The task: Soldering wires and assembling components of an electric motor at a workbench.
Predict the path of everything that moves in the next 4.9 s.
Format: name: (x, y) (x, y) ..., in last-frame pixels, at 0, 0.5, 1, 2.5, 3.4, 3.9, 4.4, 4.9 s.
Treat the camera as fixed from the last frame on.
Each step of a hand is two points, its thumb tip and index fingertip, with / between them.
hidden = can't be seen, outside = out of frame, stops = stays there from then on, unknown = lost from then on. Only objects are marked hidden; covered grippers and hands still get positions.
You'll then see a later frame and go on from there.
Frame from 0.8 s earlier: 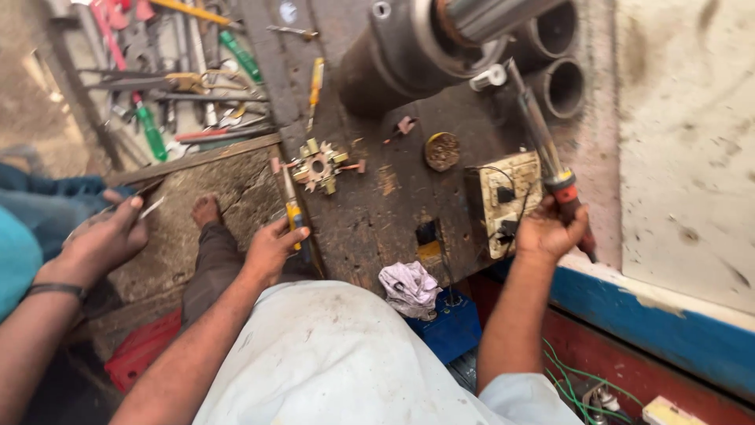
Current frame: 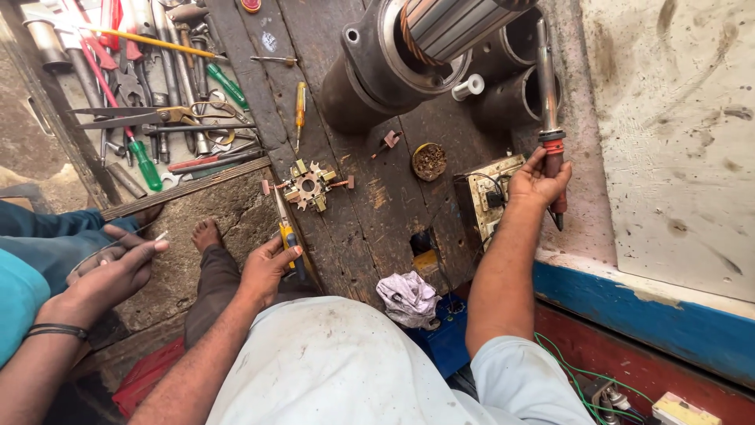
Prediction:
yellow and blue needle-nose pliers: (285, 229) (285, 231) (287, 236) (246, 274) (213, 278) (236, 235) (364, 184) hidden
round motor brush holder: (308, 185) (308, 185) (308, 185) (341, 198) (344, 192) stops
left hand: (298, 250)/(298, 236) (298, 249)/(300, 239) (300, 253)/(293, 231) (229, 304)/(242, 275) (196, 308)/(210, 271) (225, 268)/(237, 233) (353, 236)/(350, 179) (286, 196)/(282, 186)
right hand: (574, 161)/(553, 149) (571, 158)/(548, 144) (406, 185)/(402, 181) (274, 188)/(282, 177) (331, 142)/(338, 139) (327, 165)/(331, 155) (357, 186)/(356, 172) (413, 83)/(424, 65)

